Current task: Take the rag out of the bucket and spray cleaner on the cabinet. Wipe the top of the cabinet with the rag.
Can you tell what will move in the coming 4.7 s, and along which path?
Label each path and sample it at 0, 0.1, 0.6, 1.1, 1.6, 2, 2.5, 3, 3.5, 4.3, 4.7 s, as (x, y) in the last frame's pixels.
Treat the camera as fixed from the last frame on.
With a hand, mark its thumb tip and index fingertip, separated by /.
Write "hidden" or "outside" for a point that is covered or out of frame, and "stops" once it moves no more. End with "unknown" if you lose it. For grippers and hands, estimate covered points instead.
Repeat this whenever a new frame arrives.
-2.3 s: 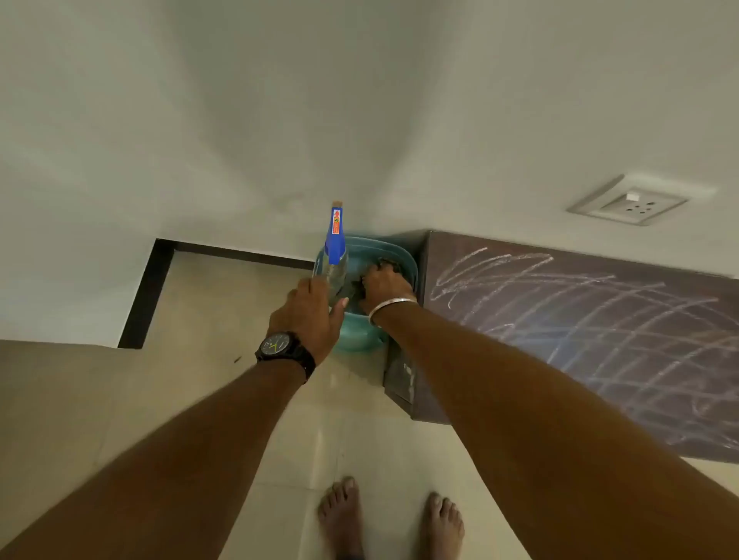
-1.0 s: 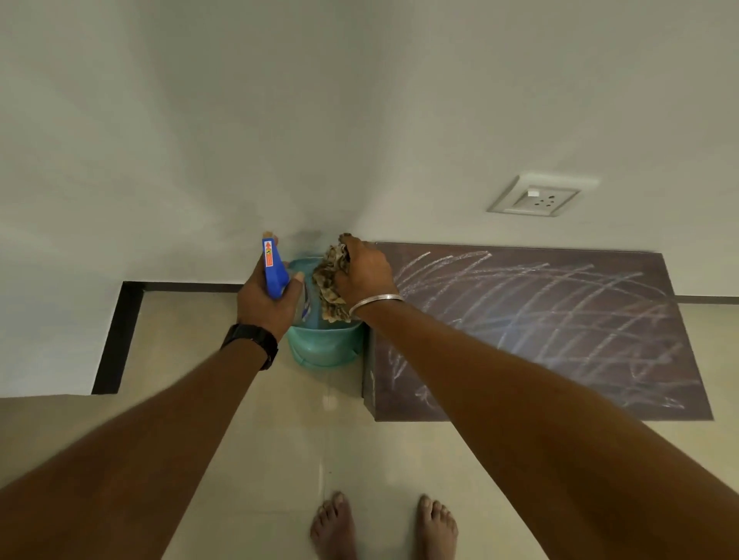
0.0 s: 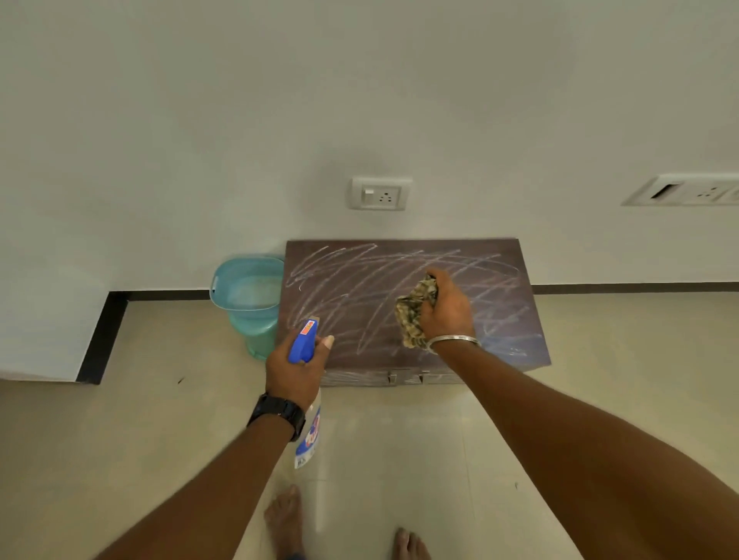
clear spray bottle with blue nozzle: (304, 346) (321, 355) (362, 377) (461, 377) (324, 380) (395, 392) (409, 371) (322, 291) (300, 279) (301, 280) (349, 282)
checkered rag: (413, 312) (440, 316) (505, 329) (517, 337) (492, 335) (478, 334) (500, 319) (498, 293) (481, 275) (435, 250) (467, 251)
left hand: (327, 339)/(320, 349) (346, 348)/(337, 362) (384, 368)/(370, 390) (480, 369)/(460, 393) (344, 367)/(333, 395) (416, 384)/(401, 411) (433, 362)/(412, 393) (345, 278)/(335, 302) (319, 269)/(307, 292) (320, 269)/(310, 294) (368, 273)/(357, 296)
right hand: (429, 302)/(432, 271) (455, 304)/(461, 274) (526, 320)/(533, 291) (539, 329)/(548, 298) (510, 328)/(518, 298) (491, 329)/(501, 293) (510, 317)/(516, 302) (511, 291)/(514, 282) (440, 268)/(467, 261) (427, 265)/(430, 246) (442, 266)/(453, 247)

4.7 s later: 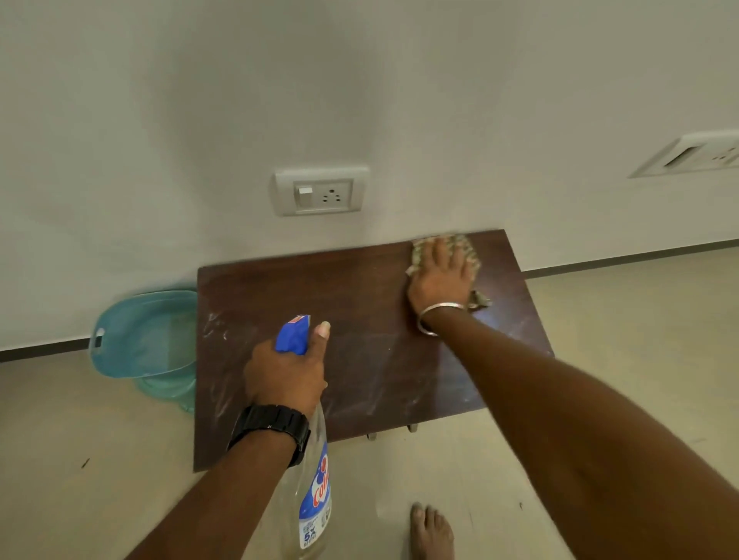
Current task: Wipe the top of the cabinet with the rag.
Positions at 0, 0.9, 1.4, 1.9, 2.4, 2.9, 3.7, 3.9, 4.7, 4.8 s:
clear spray bottle with blue nozzle: (293, 336) (406, 325) (390, 334) (302, 346) (203, 393) (183, 402) (165, 369) (186, 361) (372, 324) (354, 329)
checkered rag: (448, 254) (535, 329) (447, 341) (537, 363) (310, 427) (302, 392) (227, 333) (223, 278) (503, 272) (451, 271)
left hand: (321, 318)/(310, 351) (438, 313)/(415, 341) (422, 319)/(406, 346) (334, 329)/(316, 359) (237, 367)/(224, 405) (215, 372)/(207, 410) (197, 340)/(189, 381) (211, 335)/(202, 373) (399, 310)/(383, 342) (381, 315)/(365, 349)
right hand: (418, 277)/(428, 249) (514, 354)/(520, 322) (416, 379)/(424, 340) (503, 383)/(516, 357) (219, 491)/(211, 440) (247, 469)/(236, 443) (225, 404)/(210, 381) (207, 310)/(193, 282) (468, 284)/(484, 260) (420, 295)/(432, 264)

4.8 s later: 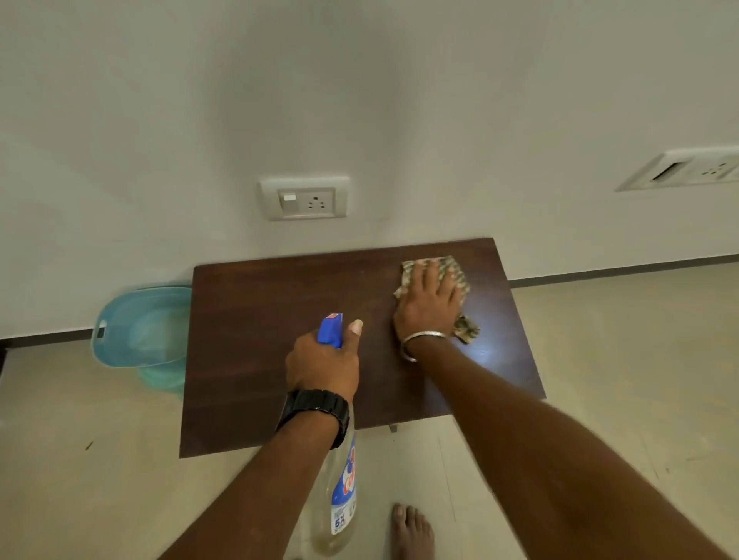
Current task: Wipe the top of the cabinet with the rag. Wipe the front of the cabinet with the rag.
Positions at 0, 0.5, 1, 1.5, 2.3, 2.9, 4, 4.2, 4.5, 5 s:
clear spray bottle with blue nozzle: (330, 330) (229, 373) (329, 336) (189, 374) (322, 431) (143, 501) (363, 506) (327, 528) outside (294, 547)
checkered rag: (436, 277) (284, 315) (496, 260) (214, 291) (480, 363) (198, 410) (383, 406) (353, 420) (374, 434) (323, 456)
left hand: (357, 318)/(340, 350) (258, 351)/(244, 386) (353, 322)/(338, 352) (212, 353)/(205, 387) (347, 410)/(333, 458) (172, 468)/(161, 513) (390, 483)/(376, 530) (353, 505)/(339, 549) (317, 539)/outside (316, 529)/outside
right hand: (405, 300)/(418, 270) (272, 365)/(262, 335) (469, 268)/(487, 247) (194, 338)/(191, 304) (448, 383)/(466, 355) (166, 475)/(166, 438) (361, 441)/(357, 420) (344, 445)/(336, 431) (365, 452)/(362, 438) (330, 476)/(309, 468)

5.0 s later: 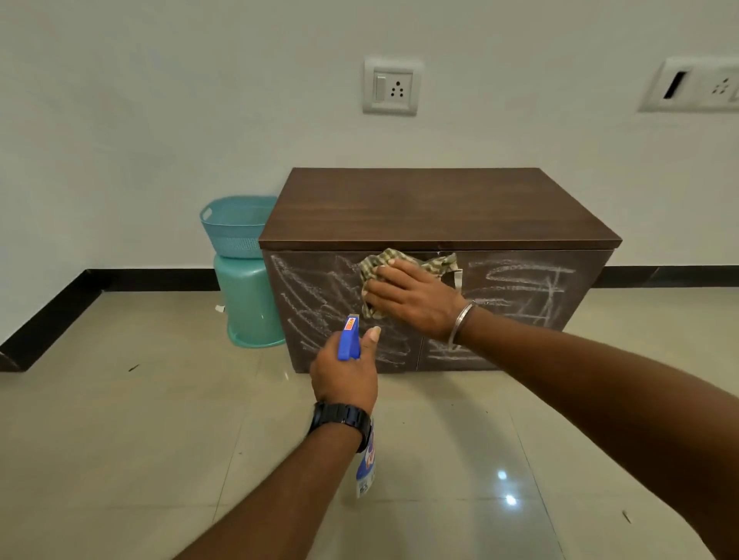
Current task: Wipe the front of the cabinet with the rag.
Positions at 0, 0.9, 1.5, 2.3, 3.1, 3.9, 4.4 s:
clear spray bottle with blue nozzle: (349, 341) (288, 397) (309, 384) (284, 382) (284, 357) (284, 359) (287, 346)
checkered rag: (387, 268) (418, 315) (410, 291) (373, 316) (266, 241) (348, 366) (358, 359)
left hand: (375, 328)/(359, 359) (311, 382)/(297, 414) (338, 369)/(322, 397) (313, 367)/(297, 398) (312, 340)/(303, 361) (310, 341)/(301, 359) (315, 328)/(305, 341)
right hand: (391, 299)/(370, 290) (416, 349)/(417, 345) (355, 308)/(348, 303) (382, 336)/(368, 327) (290, 270)/(258, 253) (378, 364)/(349, 374) (377, 362)/(350, 360)

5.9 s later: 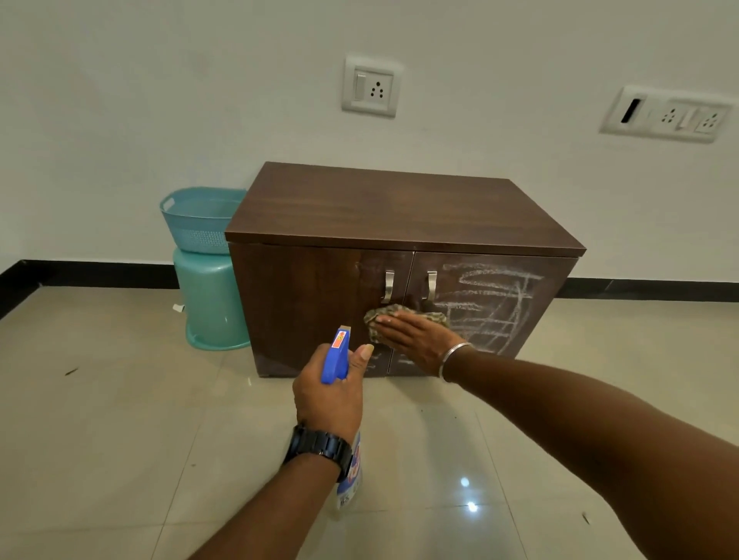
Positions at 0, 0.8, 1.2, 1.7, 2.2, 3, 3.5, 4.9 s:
clear spray bottle with blue nozzle: (336, 357) (318, 358) (323, 353) (300, 344) (276, 349) (353, 352) (377, 358) (384, 355)
checkered rag: (390, 318) (375, 275) (376, 322) (351, 346) (313, 362) (384, 318) (407, 284) (410, 290)
left hand: (371, 347)/(356, 357) (349, 343)/(334, 365) (353, 340)/(338, 357) (329, 328)/(318, 345) (304, 333)/(293, 349) (382, 340)/(368, 358) (410, 347)/(393, 363) (417, 347)/(402, 359)
right hand: (406, 348)/(374, 330) (392, 303)/(371, 270) (402, 352)/(362, 346) (386, 346)/(350, 357) (346, 388)/(312, 379) (411, 334)/(376, 324) (416, 307)/(399, 277) (423, 278)/(427, 254)

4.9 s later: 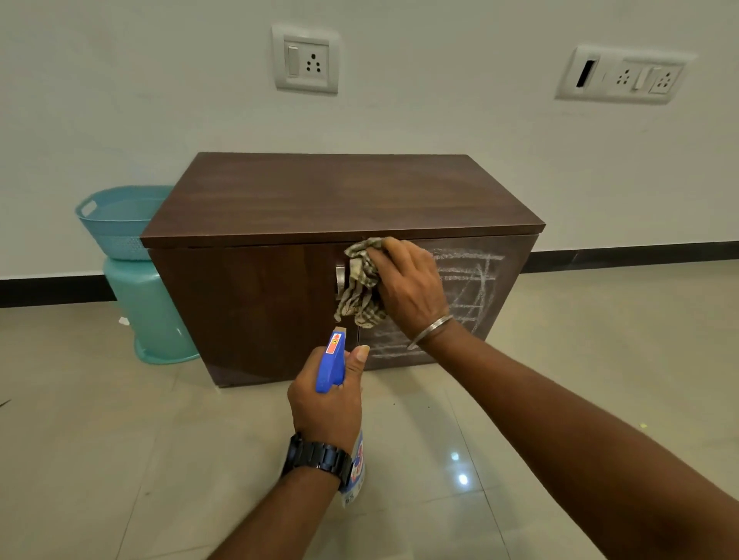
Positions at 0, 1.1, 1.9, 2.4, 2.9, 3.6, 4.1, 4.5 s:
clear spray bottle with blue nozzle: (331, 363) (397, 353) (391, 362) (366, 387) (370, 371) (405, 341) (428, 316) (427, 305)
checkered rag: (363, 284) (493, 269) (481, 281) (456, 309) (407, 302) (482, 323) (494, 311) (492, 312)
left hand: (366, 350)/(352, 363) (430, 346)/(408, 362) (422, 353)/(399, 381) (385, 379)/(368, 405) (403, 368)/(379, 386) (441, 338)/(417, 343) (465, 316)/(440, 314) (462, 305)/(438, 307)
right hand: (375, 270)/(378, 244) (521, 260)/(524, 250) (504, 272)/(513, 261) (482, 299)/(491, 296) (424, 307)/(424, 292) (473, 303)/(489, 322) (477, 299)/(498, 309) (473, 293)/(499, 301)

